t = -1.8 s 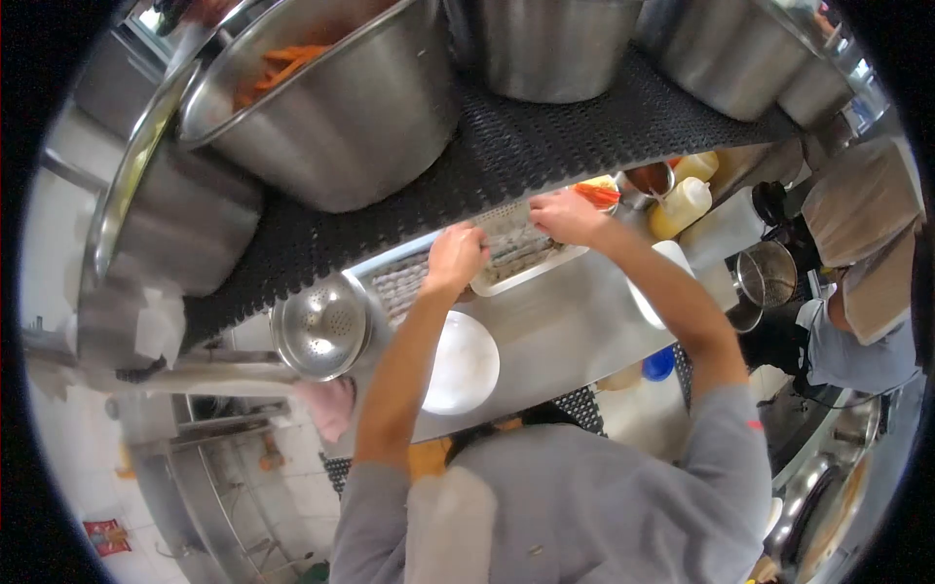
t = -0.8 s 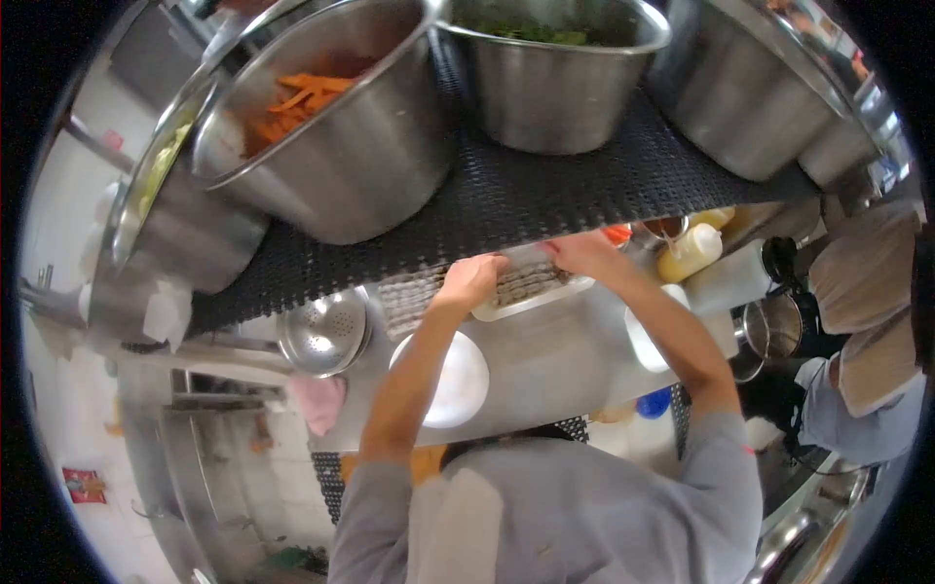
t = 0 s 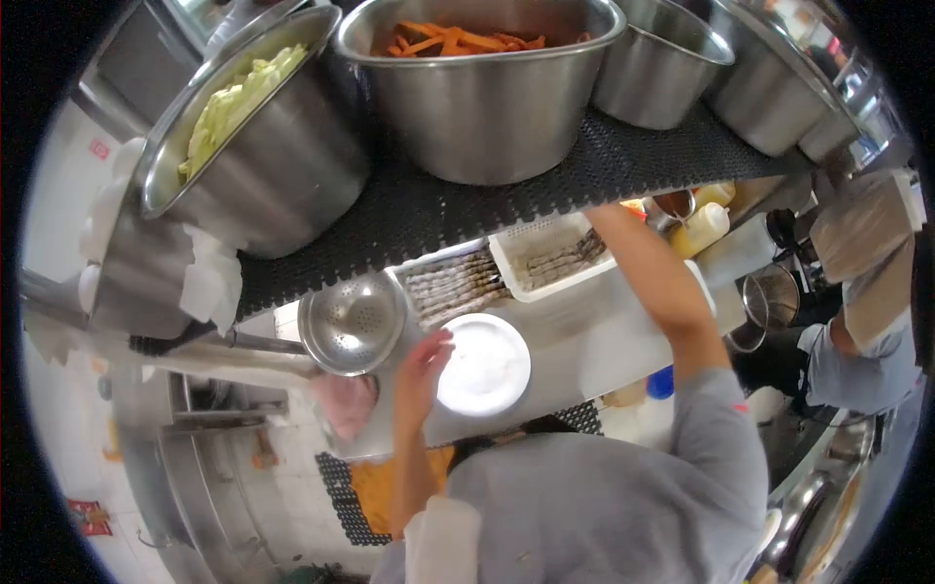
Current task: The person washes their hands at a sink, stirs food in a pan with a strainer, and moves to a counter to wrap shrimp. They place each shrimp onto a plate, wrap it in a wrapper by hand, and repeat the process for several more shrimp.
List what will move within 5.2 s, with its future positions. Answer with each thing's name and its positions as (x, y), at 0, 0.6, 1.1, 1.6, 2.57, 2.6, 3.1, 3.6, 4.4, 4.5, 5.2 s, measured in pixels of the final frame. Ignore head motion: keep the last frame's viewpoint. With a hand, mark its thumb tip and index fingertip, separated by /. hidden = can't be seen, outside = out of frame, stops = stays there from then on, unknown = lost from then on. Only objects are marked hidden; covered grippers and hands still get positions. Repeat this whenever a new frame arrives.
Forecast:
raw peeled shrimp: hidden (471, 367) (480, 367) (485, 367) (491, 366) (491, 366) (487, 364) (486, 363) (479, 366) stops
left hand: (447, 347)/(445, 328) (461, 377)/(460, 365) (476, 373)/(475, 360) (480, 372)/(480, 361) (486, 373)/(486, 363) (487, 374)/(487, 364) (484, 371)/(487, 360) (482, 367)/(485, 357) (474, 372)/(475, 360) (474, 373)/(477, 361) (467, 373)/(468, 361)
right hand: (520, 185)/(519, 169) (488, 365)/(482, 358) (487, 371)/(485, 361) (490, 371)/(486, 362) (501, 371)/(492, 363) (502, 371)/(492, 364) (500, 369)/(496, 364) (495, 362)/(494, 360) (484, 370)/(482, 359) (483, 372)/(482, 362) (476, 372)/(474, 365)

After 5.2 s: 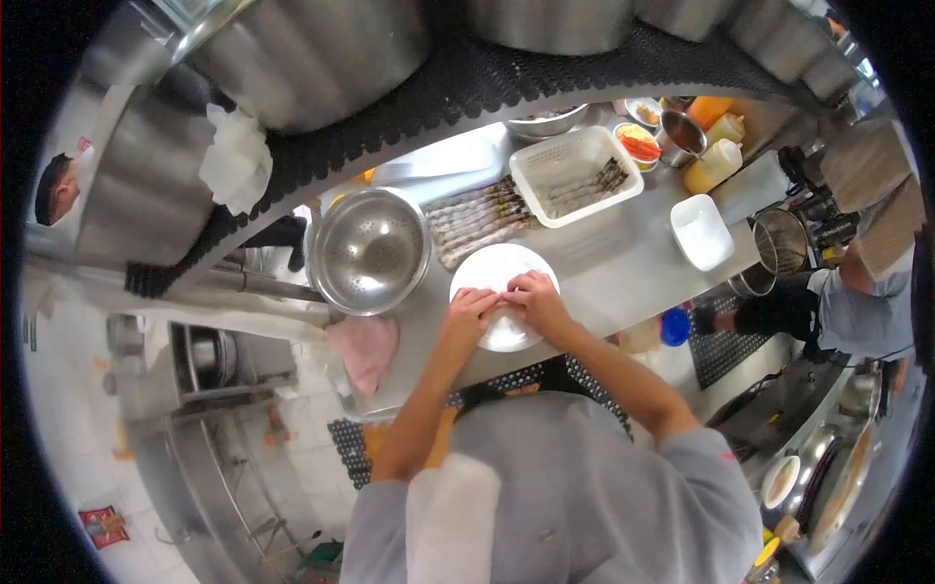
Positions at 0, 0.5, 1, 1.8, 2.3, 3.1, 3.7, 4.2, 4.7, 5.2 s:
left hand: (498, 304)/(498, 291) (493, 305)/(491, 293) (496, 305)/(498, 293) (490, 306)/(492, 293) (499, 307)/(497, 292) (491, 310)/(492, 294) (483, 309)/(484, 296) (478, 312)/(482, 297) (476, 310)/(481, 299) (486, 310)/(484, 296)
right hand: (506, 303)/(504, 295) (502, 304)/(499, 296) (508, 305)/(502, 298) (502, 304)/(498, 296) (513, 301)/(509, 292) (502, 305)/(497, 296) (493, 308)/(490, 298) (491, 308)/(486, 297) (489, 309)/(485, 298) (498, 311)/(492, 296)

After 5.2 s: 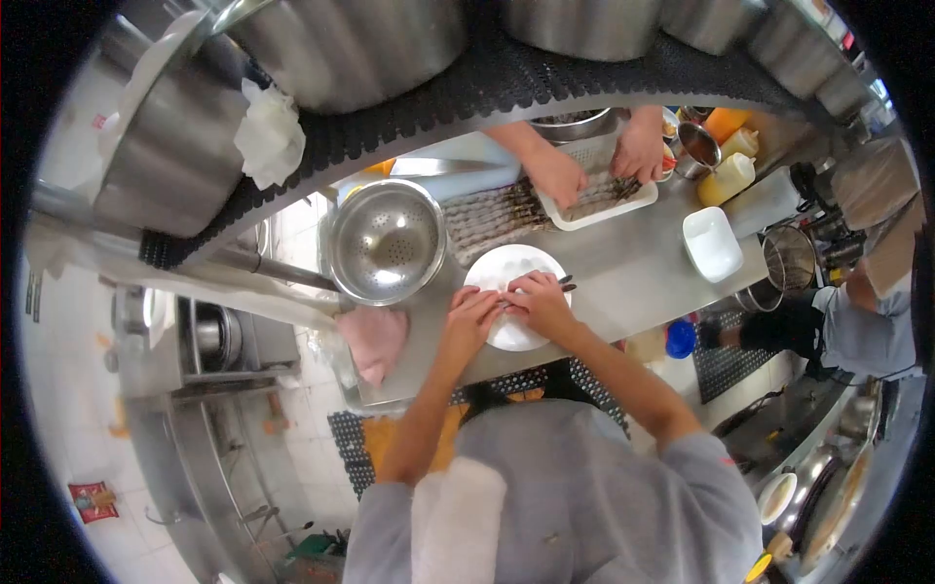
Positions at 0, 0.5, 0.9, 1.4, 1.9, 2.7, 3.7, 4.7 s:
raw peeled shrimp: (507, 298) (510, 296) (516, 296) (527, 295) (513, 300) (505, 301) (586, 198) (596, 183)
left hand: (497, 308)/(496, 294) (506, 305)/(506, 294) (513, 303)/(514, 290) (526, 301)/(523, 288) (503, 309)/(499, 292) (476, 313)/(473, 302) (550, 217)/(551, 206) (558, 177)/(555, 179)
right hand: (509, 309)/(504, 294) (513, 308)/(511, 296) (523, 305)/(520, 292) (535, 302)/(530, 290) (528, 303)/(525, 290) (539, 298)/(536, 289) (610, 203)/(612, 200) (618, 175)/(619, 178)

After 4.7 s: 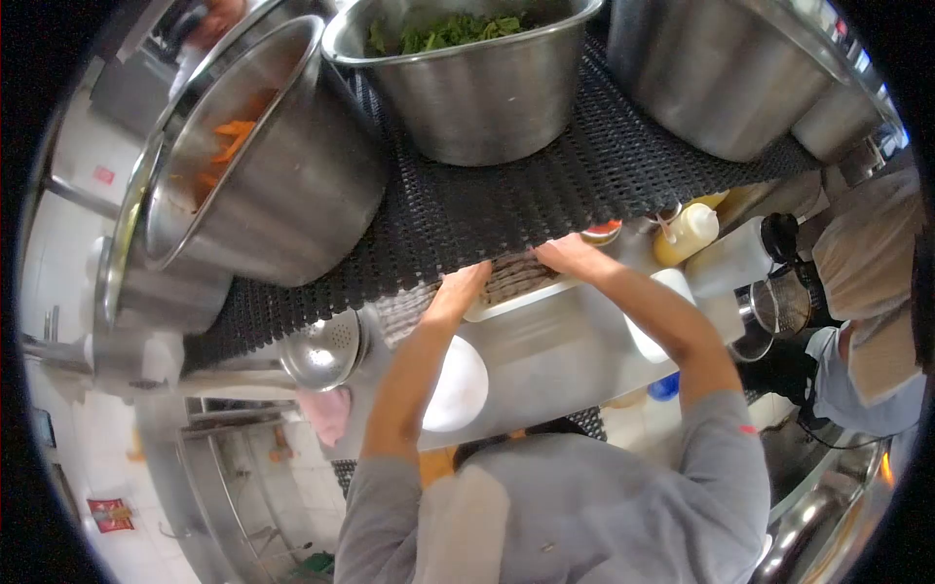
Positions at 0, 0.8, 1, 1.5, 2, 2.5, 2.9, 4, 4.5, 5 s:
white plastic basket: (517, 277) (517, 277) (517, 277) (519, 284) (520, 298) (515, 285) stops
left hand: (480, 257)/(478, 257) (480, 255)/(481, 250) (477, 271)/(481, 267) (493, 294)/(488, 285) (498, 331)/(500, 320) (513, 318)/(507, 291) (517, 321)/(506, 293) (516, 328)/(497, 290) (516, 329)/(495, 272) (518, 333)/(494, 267)
right hand: (542, 250)/(546, 253) (548, 248)/(552, 249) (545, 251)/(550, 249) (557, 274)/(560, 269) (570, 310)/(555, 296) (546, 305)/(537, 290) (554, 305)/(540, 290) (552, 304)/(534, 282) (544, 312)/(523, 272) (535, 321)/(522, 265)

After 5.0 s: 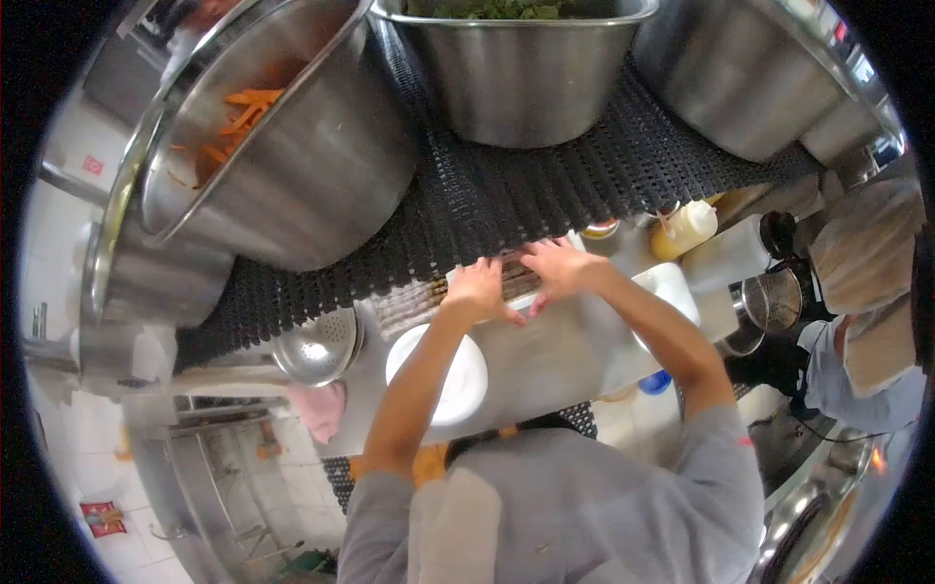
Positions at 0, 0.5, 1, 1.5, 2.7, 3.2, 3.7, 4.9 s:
raw peeled shrimp: hidden hidden hidden hidden hidden hidden (418, 379) (439, 382)
left hand: (520, 325)/(495, 258) (519, 324)/(494, 256) (515, 322)/(493, 249) (514, 320)/(494, 249) (481, 396)/(469, 355) (425, 412)/(420, 386) (413, 386)/(421, 359) (429, 386)/(427, 373)
right hand: (537, 313)/(524, 257) (540, 319)/(520, 254) (541, 312)/(521, 246) (546, 308)/(522, 248) (520, 168)/(549, 143) (505, 168)/(532, 145) (421, 384)/(421, 372) (453, 381)/(451, 376)

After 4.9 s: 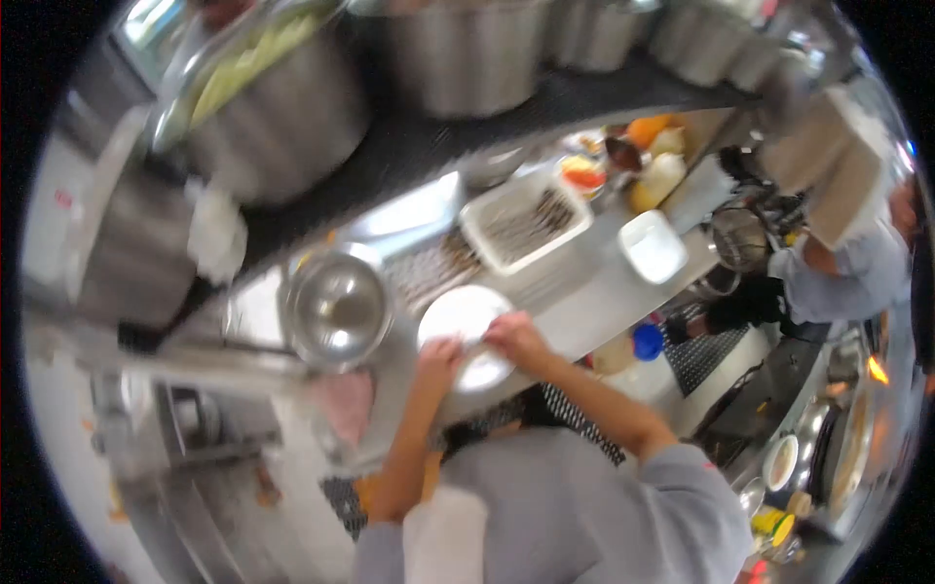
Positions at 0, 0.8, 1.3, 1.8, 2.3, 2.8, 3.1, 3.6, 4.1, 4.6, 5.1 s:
left hand: (464, 352)/(460, 338) (481, 346)/(483, 334) (483, 343)/(485, 334) (483, 344)/(487, 334) (482, 344)/(487, 333) (479, 344)/(480, 335) stops

